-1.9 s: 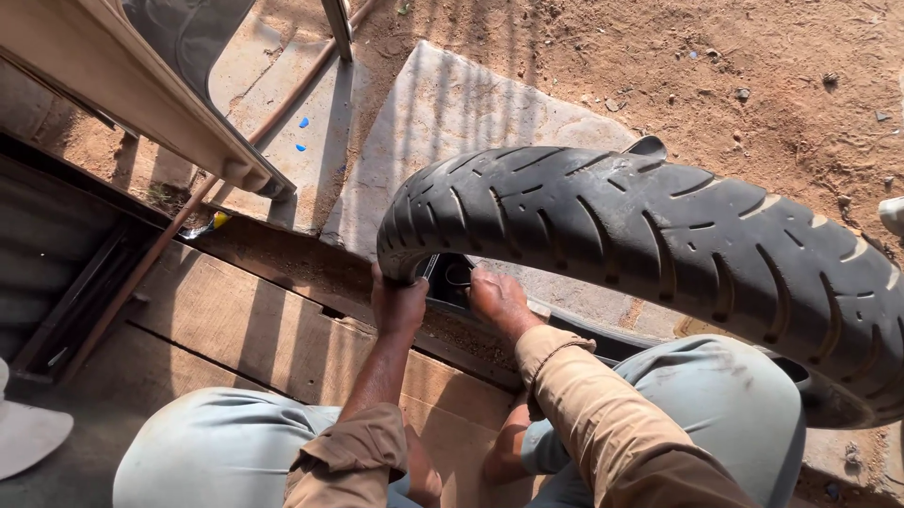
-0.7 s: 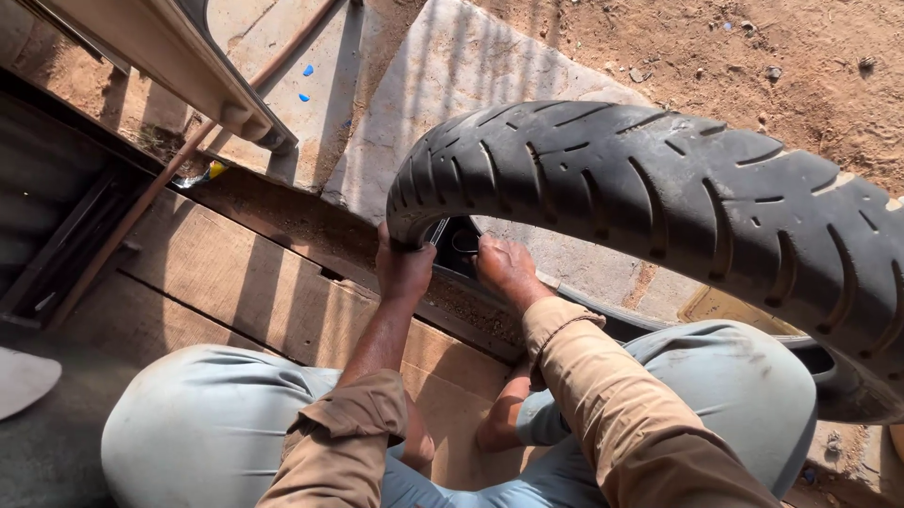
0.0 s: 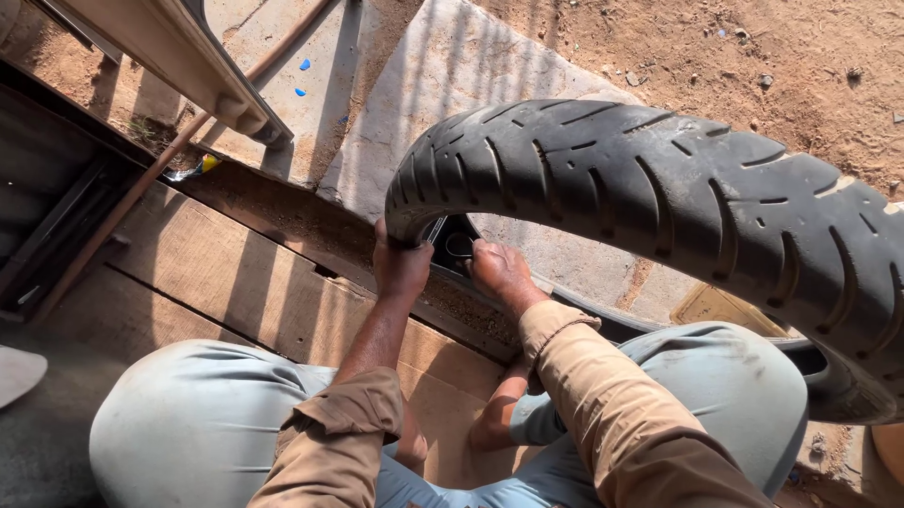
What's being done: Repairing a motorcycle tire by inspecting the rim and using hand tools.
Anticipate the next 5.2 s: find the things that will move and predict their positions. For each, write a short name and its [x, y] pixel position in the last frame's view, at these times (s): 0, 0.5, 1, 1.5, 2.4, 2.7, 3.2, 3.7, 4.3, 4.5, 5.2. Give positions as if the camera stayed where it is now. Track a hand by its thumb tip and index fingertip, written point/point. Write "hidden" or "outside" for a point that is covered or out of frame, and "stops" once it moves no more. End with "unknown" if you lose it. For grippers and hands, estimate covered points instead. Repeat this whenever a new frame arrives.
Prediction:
black motorcycle tire: [643, 178] [647, 176] [649, 177] [656, 203] [648, 216] [655, 219] [656, 220] [655, 223] [665, 207] [669, 209] [675, 202]

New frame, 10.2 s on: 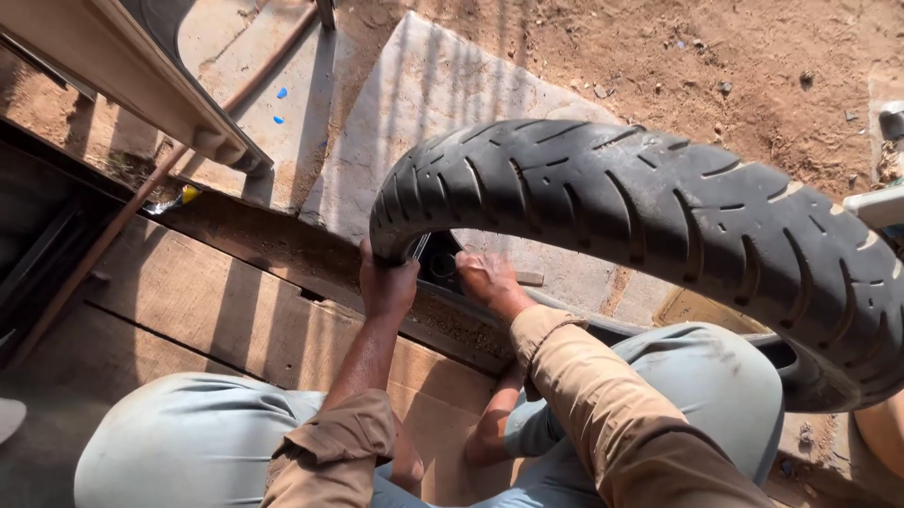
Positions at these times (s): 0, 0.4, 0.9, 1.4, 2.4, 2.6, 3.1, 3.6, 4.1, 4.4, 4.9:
black motorcycle tire: [638, 198] [646, 201] [640, 194] [644, 190] [631, 187] [626, 182] [629, 183] [639, 190] [640, 197] [643, 190] [649, 200]
loop scraper with wooden handle: [482, 271] [485, 271] [475, 269] [475, 280] [475, 296] [475, 297] [468, 276] stops
right hand: [473, 268]/[473, 266] [467, 261]/[475, 275] [454, 276]/[463, 266] [450, 289]/[470, 284] [457, 261]/[459, 287] [463, 263]/[459, 286] [448, 268]/[463, 286] [457, 273]/[472, 275] [453, 272]/[467, 281] stops

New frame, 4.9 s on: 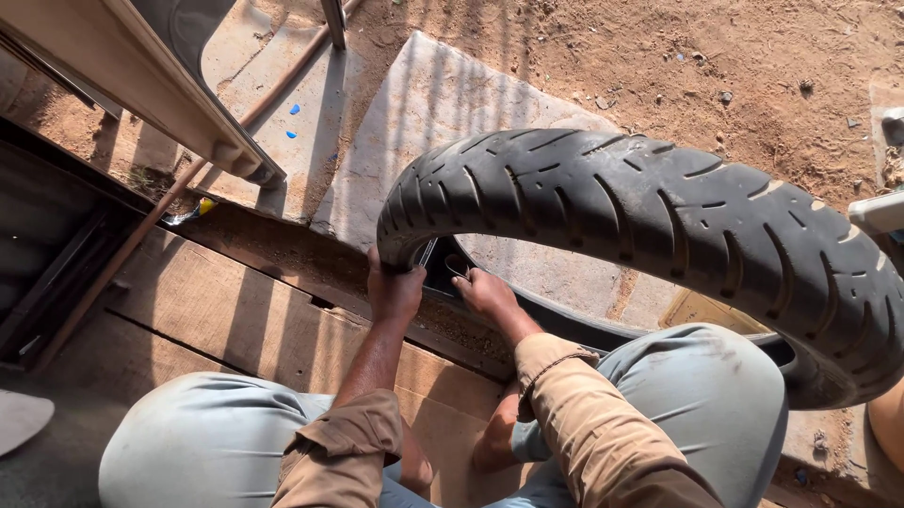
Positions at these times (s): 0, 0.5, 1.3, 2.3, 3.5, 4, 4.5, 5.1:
right hand: [454, 276]/[469, 288] [459, 277]/[472, 275] [478, 274]/[480, 273] stops

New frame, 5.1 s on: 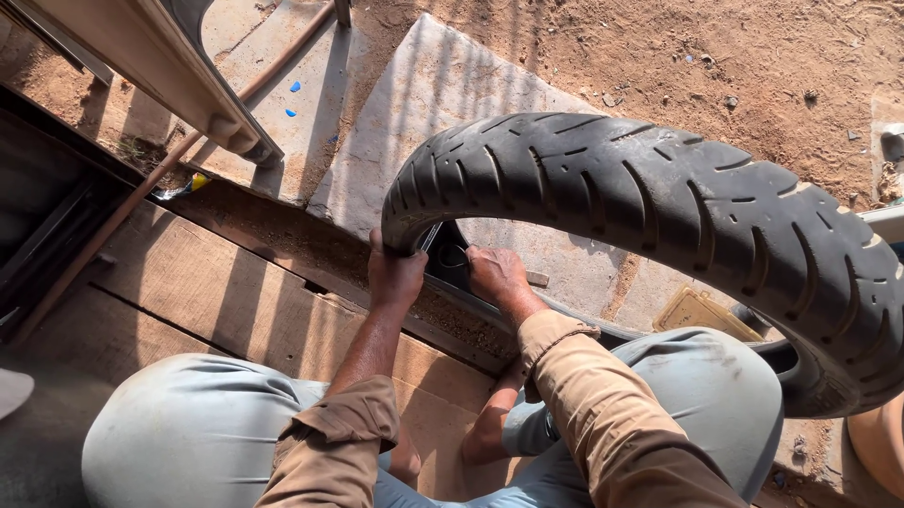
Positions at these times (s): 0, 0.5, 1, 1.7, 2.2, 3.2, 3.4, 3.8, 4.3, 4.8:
right hand: [475, 263]/[476, 263] [481, 263]/[480, 264] [476, 262]/[477, 262] [478, 264]/[477, 265] [475, 263]/[478, 266] [477, 267]/[477, 267] [457, 276]/[465, 267] [477, 297]/[484, 284] [457, 274]/[472, 271] [459, 275]/[472, 278]

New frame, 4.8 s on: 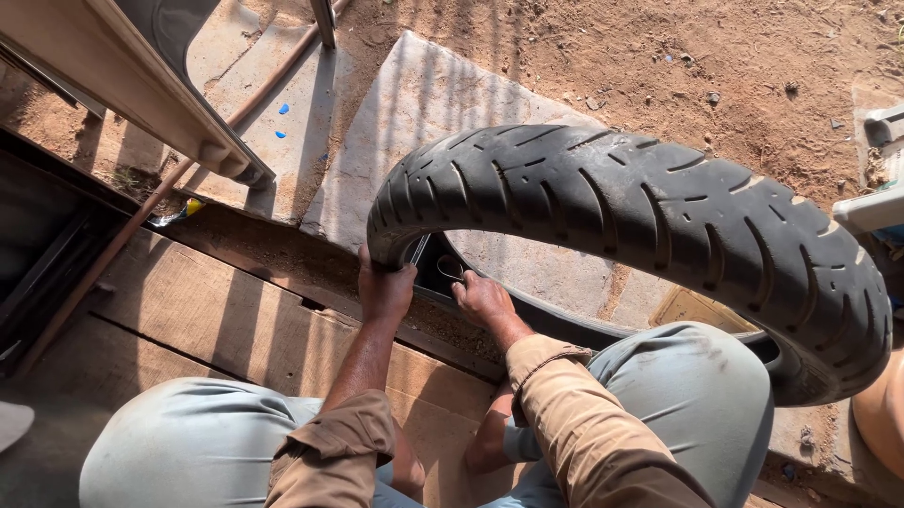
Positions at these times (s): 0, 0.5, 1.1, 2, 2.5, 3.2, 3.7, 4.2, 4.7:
black motorcycle tire: [630, 198] [630, 196] [627, 196] [630, 196] [628, 200] [631, 198] [636, 192] [631, 186] [626, 178]
right hand: [454, 283]/[467, 285] [454, 282]/[466, 284] [453, 284]/[466, 288] [455, 285]/[466, 287] [457, 287]/[470, 289] [472, 287]/[475, 279] [456, 271]/[465, 286] [461, 262]/[451, 286] [460, 262]/[452, 286]

